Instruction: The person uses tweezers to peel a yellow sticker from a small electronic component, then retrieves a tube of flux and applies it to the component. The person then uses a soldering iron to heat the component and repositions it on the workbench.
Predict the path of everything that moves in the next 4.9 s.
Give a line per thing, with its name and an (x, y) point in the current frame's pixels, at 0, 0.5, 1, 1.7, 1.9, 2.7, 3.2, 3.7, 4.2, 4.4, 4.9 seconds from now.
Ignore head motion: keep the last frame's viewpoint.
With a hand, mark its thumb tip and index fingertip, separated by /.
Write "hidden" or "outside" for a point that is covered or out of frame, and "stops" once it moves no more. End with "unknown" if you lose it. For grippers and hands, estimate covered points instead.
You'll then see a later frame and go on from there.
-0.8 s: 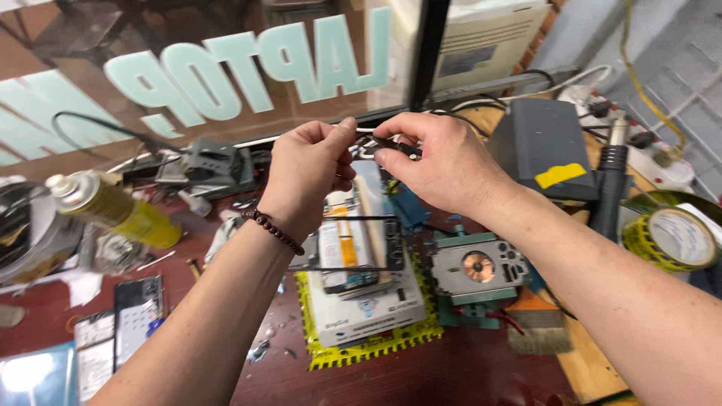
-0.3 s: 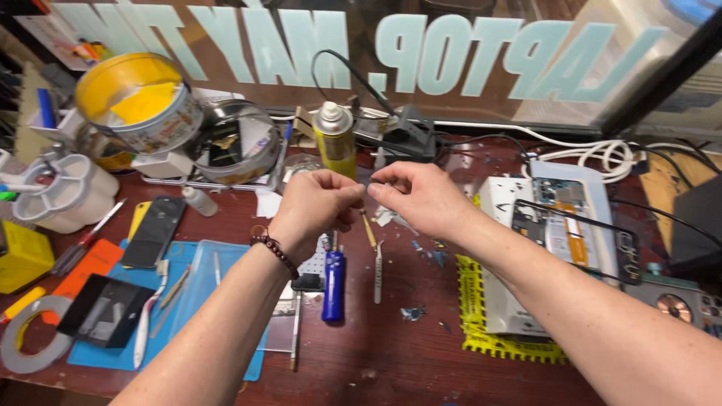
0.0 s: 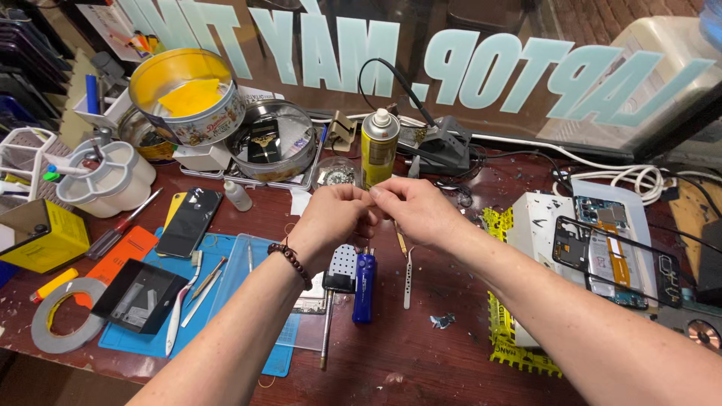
yellow printed film sheet: (192, 97) (192, 97) (192, 126) (193, 107) (190, 107) (579, 194) (637, 214) (653, 227) (645, 224) (656, 225) (659, 196)
small black snips: hidden hidden hidden hidden hidden hidden outside (721, 298) (706, 305) outside outside
left hand: (372, 198)/(373, 212) (235, 128)/(231, 116) (230, 114)/(236, 112) (182, 97)/(177, 106) (171, 88)/(178, 86) (562, 260)/(535, 216) (642, 244)/(639, 239) (666, 261)/(656, 247) (659, 259)/(654, 253) (648, 251)/(644, 234) (651, 235)/(651, 215)
right hand: (375, 194)/(371, 203) (345, 153)/(346, 177) (307, 136)/(310, 163) (349, 170)/(348, 195) (352, 178)/(351, 202) (554, 208)/(539, 199) outside/(699, 254) outside/(701, 267) (720, 272)/(686, 267) outside/(699, 274) outside/(714, 253)

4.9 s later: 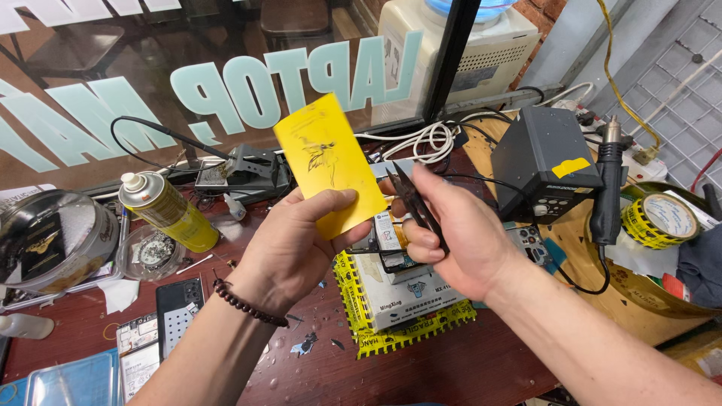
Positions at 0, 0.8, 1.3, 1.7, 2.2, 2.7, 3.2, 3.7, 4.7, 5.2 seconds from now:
yellow printed film sheet: (329, 165) (315, 163) (313, 163) (318, 169) (319, 170) (372, 148) (316, 149) (298, 153) (289, 179) (229, 180)
small black snips: (415, 205) (406, 228) (404, 229) (405, 232) (405, 231) (412, 174) (376, 216) (343, 222) (339, 241) (276, 165)
left hand: (345, 197)/(351, 178) (347, 194)/(348, 177) (346, 195)/(348, 174) (349, 200)/(351, 177) (348, 199)/(350, 183) (352, 189)/(369, 192) (322, 207)/(334, 201) (302, 217)/(313, 212) (298, 241)/(307, 234) (241, 251)/(248, 245)
right hand: (422, 170)/(392, 192) (405, 205)/(394, 206) (399, 208)/(390, 211) (399, 209)/(389, 209) (402, 207)/(391, 213) (395, 186)/(392, 184) (370, 199)/(368, 215) (333, 210)/(330, 222) (328, 228)/(329, 242) (253, 182)/(253, 181)

